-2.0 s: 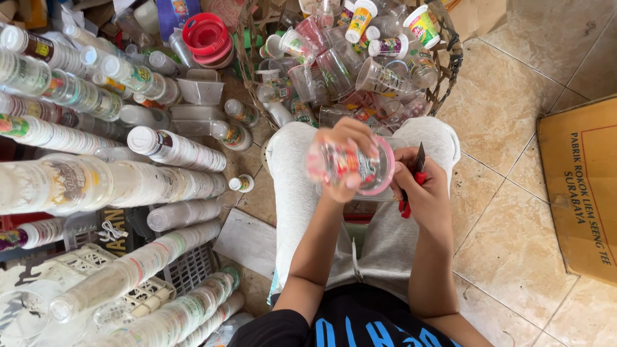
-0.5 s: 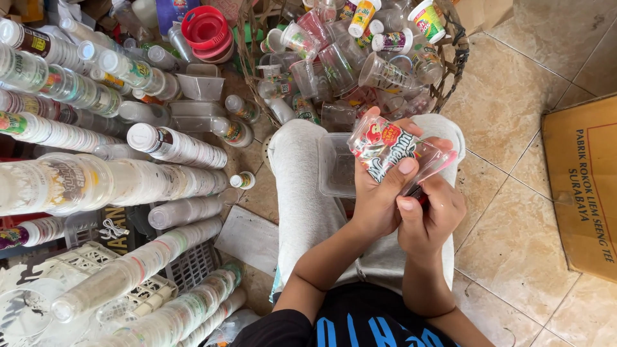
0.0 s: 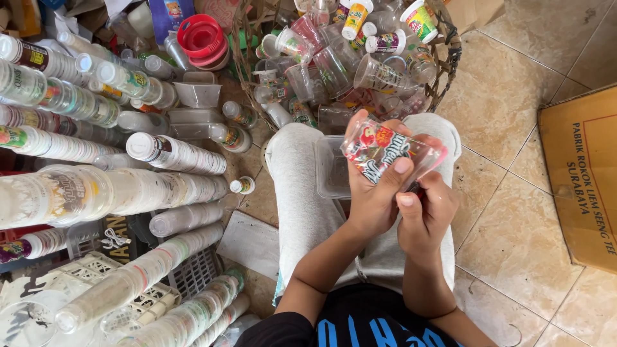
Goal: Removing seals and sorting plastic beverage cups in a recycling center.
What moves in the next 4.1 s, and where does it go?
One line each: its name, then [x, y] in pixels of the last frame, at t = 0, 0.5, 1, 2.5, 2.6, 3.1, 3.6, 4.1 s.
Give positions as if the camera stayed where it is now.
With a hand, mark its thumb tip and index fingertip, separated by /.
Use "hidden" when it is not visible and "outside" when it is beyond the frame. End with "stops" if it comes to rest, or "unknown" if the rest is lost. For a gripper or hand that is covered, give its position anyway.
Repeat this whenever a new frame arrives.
clear plastic cup with red printed label: [389, 155] [379, 148] [388, 161] [375, 154] [371, 153] [363, 147] [369, 148] [371, 146]
red utility knife: [413, 187] [405, 184] [413, 196] [416, 177] [410, 184] [398, 181] [404, 173] [408, 161]
left hand: [410, 162]/[367, 112] [394, 150]/[378, 123] [410, 169]/[380, 129] [389, 150]/[359, 120] [389, 153]/[359, 121] [367, 143]/[353, 131] [386, 143]/[356, 128] [394, 137]/[361, 122]
right hand: [404, 191]/[403, 188] [397, 190]/[397, 179] [408, 202]/[405, 190] [406, 183]/[406, 170] [402, 197]/[408, 168] [376, 196]/[400, 164] [388, 179]/[399, 183] [395, 162]/[403, 179]

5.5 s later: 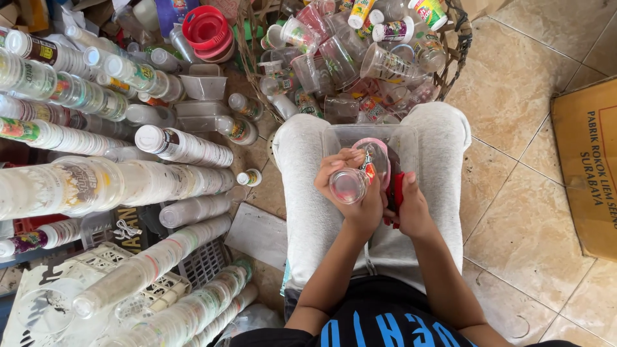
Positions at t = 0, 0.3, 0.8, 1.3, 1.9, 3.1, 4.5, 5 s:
clear plastic cup with red printed label: [360, 175] [362, 182] [382, 192] [344, 186] [361, 165] [364, 157] [344, 135] [344, 133]
red utility knife: [398, 191] [405, 194] [422, 198] [403, 188] [392, 189] [423, 156] [437, 141] [417, 143]
left hand: [380, 163]/[341, 167] [383, 183]/[349, 179] [389, 216]/[374, 196] [385, 173]/[316, 160] [360, 149]/[355, 147] [344, 145]/[347, 129] [348, 132]/[341, 91] [341, 141]/[334, 107]
right hand: [421, 167]/[386, 207] [430, 168]/[396, 215] [451, 198]/[407, 215] [403, 209]/[390, 187] [368, 199]/[388, 184] [363, 182]/[409, 165] [382, 130]/[421, 142] [377, 144]/[406, 146]

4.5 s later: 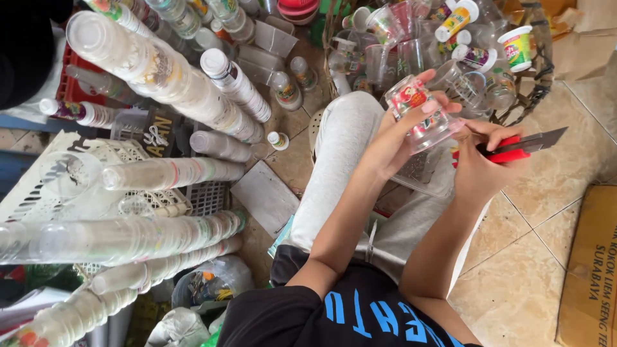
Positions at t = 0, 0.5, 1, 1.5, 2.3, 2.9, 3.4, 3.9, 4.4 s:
clear plastic cup with red printed label: [420, 114] [417, 114] [422, 134] [416, 127] [389, 115] [386, 140] [396, 147] [396, 148] [404, 149]
red utility knife: [509, 149] [482, 150] [487, 157] [489, 161] [451, 159] [426, 162] [442, 170] [445, 175] [447, 180]
left hand: [430, 108]/[433, 72] [413, 119]/[416, 87] [430, 146]/[422, 90] [402, 116]/[424, 104] [382, 106]/[392, 98] [362, 115]/[380, 105] [375, 122]/[392, 113] [381, 121]/[397, 115] [393, 117]/[407, 119]
right hand: [457, 123]/[493, 145] [440, 139]/[469, 149] [437, 133]/[470, 156] [444, 144]/[478, 157] [445, 143]/[424, 140] [406, 167]/[417, 152] [423, 173]/[431, 159] [425, 180]/[434, 163] [422, 183]/[435, 166]

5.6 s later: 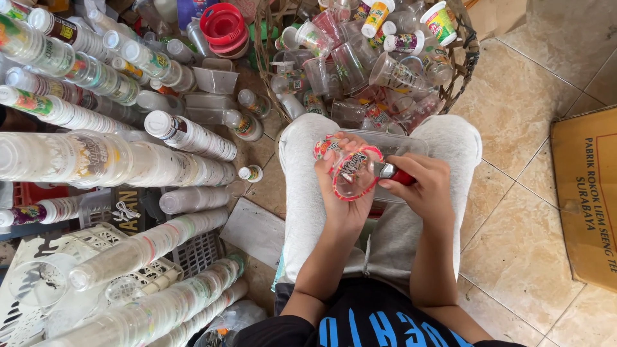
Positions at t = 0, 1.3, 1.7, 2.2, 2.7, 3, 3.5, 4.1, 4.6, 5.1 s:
clear plastic cup with red printed label: [349, 166] [339, 159] [345, 161] [348, 161] [355, 149] [337, 164] [334, 165] [336, 159] [337, 161] [333, 161]
red utility knife: [398, 174] [389, 185] [395, 177] [399, 172] [399, 169] [385, 183] [389, 181] [388, 177] [391, 181] [384, 183]
left hand: [330, 149]/[336, 137] [293, 146]/[328, 119] [333, 141]/[334, 134] [349, 143]/[336, 136] [338, 150]/[333, 114] [313, 156]/[321, 142] [313, 156]/[316, 143] [318, 146]/[323, 137] [309, 148]/[319, 138] [301, 147]/[312, 138]
right hand: [376, 180]/[386, 163] [372, 188]/[381, 178] [377, 177]/[389, 168] [382, 169]/[393, 162] [382, 173]/[387, 165] [373, 191]/[370, 161] [372, 187]/[380, 179] [374, 186]/[379, 173] [374, 193]/[375, 166] [370, 183]/[363, 170]

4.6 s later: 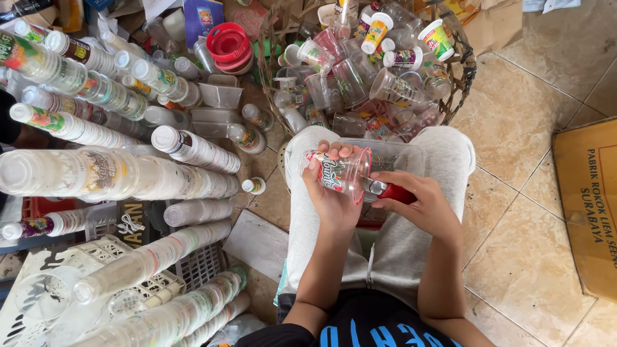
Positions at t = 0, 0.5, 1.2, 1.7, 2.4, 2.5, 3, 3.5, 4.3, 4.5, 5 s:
clear plastic cup with red printed label: [339, 172] [334, 172] [327, 171] [344, 169] [352, 179] [353, 176] [360, 172] [356, 169] [357, 165] [360, 164] [365, 167]
red utility knife: [392, 192] [385, 194] [411, 183] [420, 176] [406, 198] [408, 195] [409, 190] [408, 189] [413, 179] [415, 185] [419, 186]
left hand: [312, 159]/[321, 149] [303, 159]/[315, 150] [291, 157]/[307, 149] [324, 163]/[331, 134] [344, 181]/[336, 151] [336, 171]/[347, 151] [361, 172]/[345, 143] [342, 155]/[355, 143] [350, 154]/[350, 147] [350, 153]/[350, 144] [357, 161]/[352, 145]
right hand: [376, 204]/[376, 177] [371, 193]/[364, 180] [392, 187]/[390, 167] [395, 177]/[411, 172] [386, 196]/[397, 197] [385, 194]/[400, 193] [384, 187]/[405, 190] [385, 187]/[402, 185] [390, 178]/[407, 176] [393, 186]/[412, 186] [398, 183]/[415, 188]

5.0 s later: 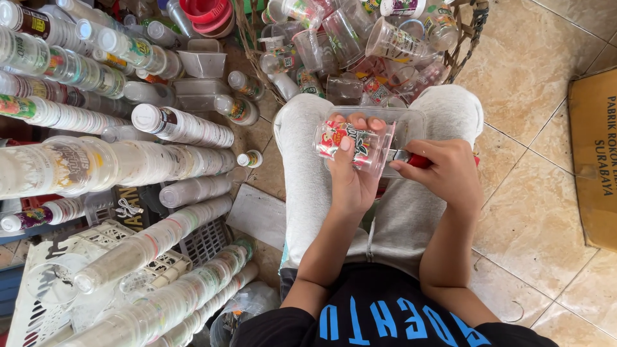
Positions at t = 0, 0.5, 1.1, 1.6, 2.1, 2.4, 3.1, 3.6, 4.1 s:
clear plastic cup with red printed label: [355, 145] [337, 142] [335, 147] [332, 151] [336, 152] [341, 144] [348, 129] [362, 137] [365, 145]
red utility knife: [415, 160] [394, 155] [399, 170] [400, 172] [415, 153] [433, 148] [437, 152] [403, 168] [402, 182]
left hand: [345, 140]/[340, 120] [314, 132]/[322, 118] [302, 136]/[324, 120] [304, 141]/[326, 121] [310, 143]/[330, 126] [305, 138]/[329, 118] [309, 118]/[338, 88] [367, 137]/[361, 100] [367, 136]/[363, 109]
right hand: [392, 159]/[411, 162] [369, 164]/[381, 127] [380, 175]/[372, 143] [379, 171]/[370, 149] [405, 150]/[400, 133] [416, 147]/[415, 120] [403, 144]/[413, 142] [384, 172]/[395, 140] [380, 179]/[381, 151]

